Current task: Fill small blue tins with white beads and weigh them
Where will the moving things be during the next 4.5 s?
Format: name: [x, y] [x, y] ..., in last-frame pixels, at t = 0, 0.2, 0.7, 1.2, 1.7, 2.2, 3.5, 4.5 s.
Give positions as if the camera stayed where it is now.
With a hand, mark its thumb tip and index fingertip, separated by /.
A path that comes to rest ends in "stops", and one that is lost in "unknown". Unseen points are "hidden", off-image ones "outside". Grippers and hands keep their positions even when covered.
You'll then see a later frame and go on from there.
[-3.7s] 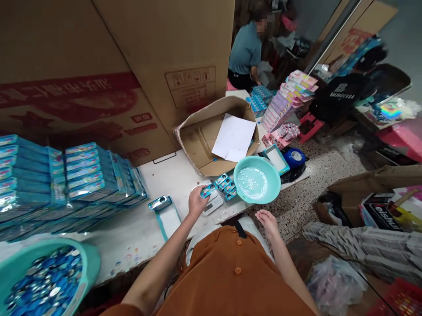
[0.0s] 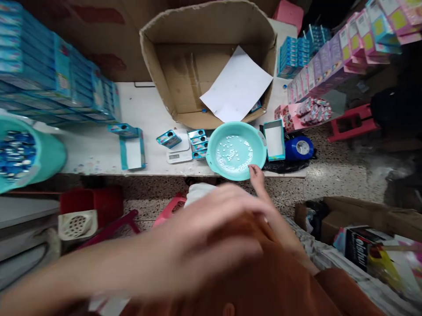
small blue tin: [169, 139] [169, 139] [169, 139] [205, 145] [204, 150] [157, 144] [170, 140] [170, 140]
left hand: [209, 190]/[210, 180] [176, 150]/[167, 141] [171, 142]/[166, 136] [206, 150]/[204, 140] [208, 155]/[201, 144] [162, 148]/[151, 140] [150, 161]/[148, 145] [149, 167]/[147, 157]
right hand: [250, 167]/[248, 166] [253, 169]/[250, 168] [253, 175]/[251, 173] [253, 173]/[250, 172] [254, 174]/[251, 173] [250, 175]/[247, 174] [209, 180]/[210, 178] [222, 160]/[223, 158]

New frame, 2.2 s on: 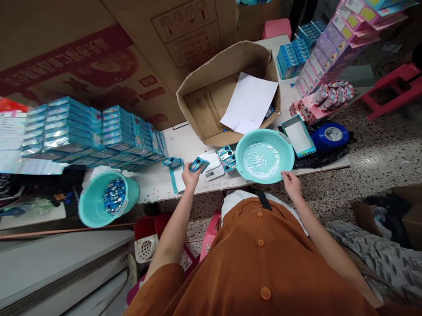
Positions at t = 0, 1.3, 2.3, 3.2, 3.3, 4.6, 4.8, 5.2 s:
small blue tin: [198, 165] [206, 160] stops
left hand: [202, 167]/[194, 163] [195, 180]/[191, 168] [195, 185]/[192, 178] [195, 180]/[193, 176] [193, 178]/[192, 173] [188, 177]/[188, 172] [188, 181]/[188, 176] [193, 181]/[193, 177]
right hand: [284, 174]/[281, 173] [246, 185]/[246, 184] [252, 166]/[252, 164] [213, 154]/[213, 155] [209, 154]/[209, 155] [247, 167]/[250, 165] [246, 167]/[246, 167] [246, 166]/[245, 167]

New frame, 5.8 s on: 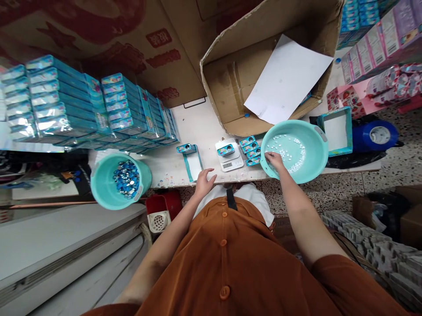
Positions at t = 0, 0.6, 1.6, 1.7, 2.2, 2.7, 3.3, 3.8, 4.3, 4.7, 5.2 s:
small blue tin: [226, 150] [226, 150] [226, 150] [226, 150] [228, 150] [187, 161] [190, 153] stops
small blue tin: [254, 161] [254, 161] [254, 161] [254, 161] [254, 161] [254, 161] [254, 161] [254, 161] [255, 165] [246, 177] [239, 175]
left hand: [215, 175]/[214, 170] [215, 175]/[215, 170] [212, 167]/[212, 162] [213, 164]/[213, 159] [228, 155]/[227, 149] [185, 166]/[186, 158] [188, 156]/[186, 144] [235, 171]/[232, 158] [252, 172]/[251, 167] [245, 181]/[239, 181] [242, 183]/[231, 177]
right hand: [265, 154]/[264, 155] [254, 148]/[253, 148] [264, 163]/[262, 160] [267, 167]/[265, 164] [270, 178]/[270, 174] [260, 171]/[260, 167] [262, 178]/[262, 174] [271, 177]/[269, 173] [288, 182]/[285, 178] [262, 184]/[259, 175] [249, 180]/[241, 169]

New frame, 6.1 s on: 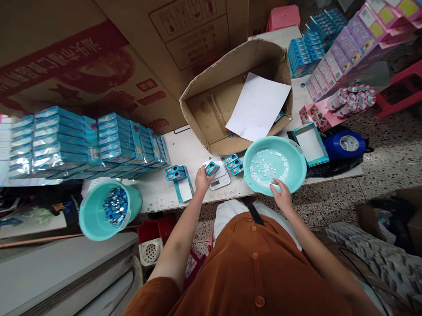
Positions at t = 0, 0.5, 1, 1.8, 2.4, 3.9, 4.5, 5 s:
small blue tin: [211, 169] [211, 169] [211, 169] [210, 168] [247, 172] [206, 177] [210, 169] [210, 168]
left hand: [213, 174]/[205, 166] [214, 212]/[207, 207] [213, 222]/[211, 221] [214, 171]/[206, 167] [252, 176]/[249, 166] [212, 180]/[203, 176] [213, 172]/[205, 166] [207, 196]/[203, 195]
right hand: [272, 185]/[272, 179] [272, 184]/[271, 181] [271, 183]/[270, 181] [268, 183]/[266, 182] [274, 183]/[271, 181] [276, 187]/[273, 185] stops

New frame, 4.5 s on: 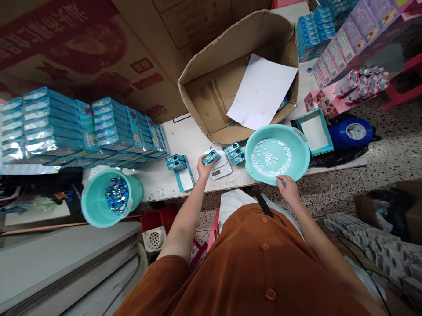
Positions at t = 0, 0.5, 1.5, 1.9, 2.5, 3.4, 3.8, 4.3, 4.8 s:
small blue tin: [211, 158] [211, 157] [211, 157] [242, 153] [249, 158] [208, 156] stops
left hand: [214, 161]/[206, 155] [208, 185]/[204, 184] [214, 159]/[207, 155] [243, 160]/[239, 150] [250, 164]/[246, 155] [212, 160]/[205, 156] [209, 173]/[198, 164] [214, 191]/[206, 186] [211, 169]/[197, 162]

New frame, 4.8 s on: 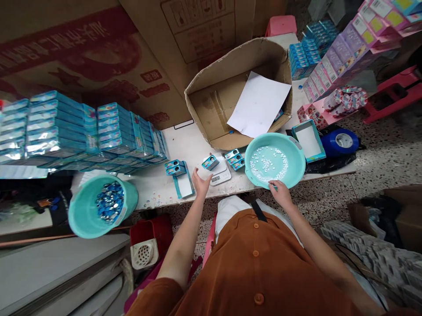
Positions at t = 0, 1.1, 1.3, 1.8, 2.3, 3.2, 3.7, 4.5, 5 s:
small blue tin: [210, 163] [255, 161] [246, 162] [209, 162] [211, 161] [211, 161] [214, 159] [251, 163] [230, 166]
left hand: [212, 175]/[197, 167] [257, 167]/[256, 158] [249, 167]/[245, 159] [211, 165]/[205, 161] [212, 171]/[200, 161] [211, 184]/[200, 178] [216, 161]/[211, 156] [250, 168]/[251, 159] [233, 171]/[226, 165]

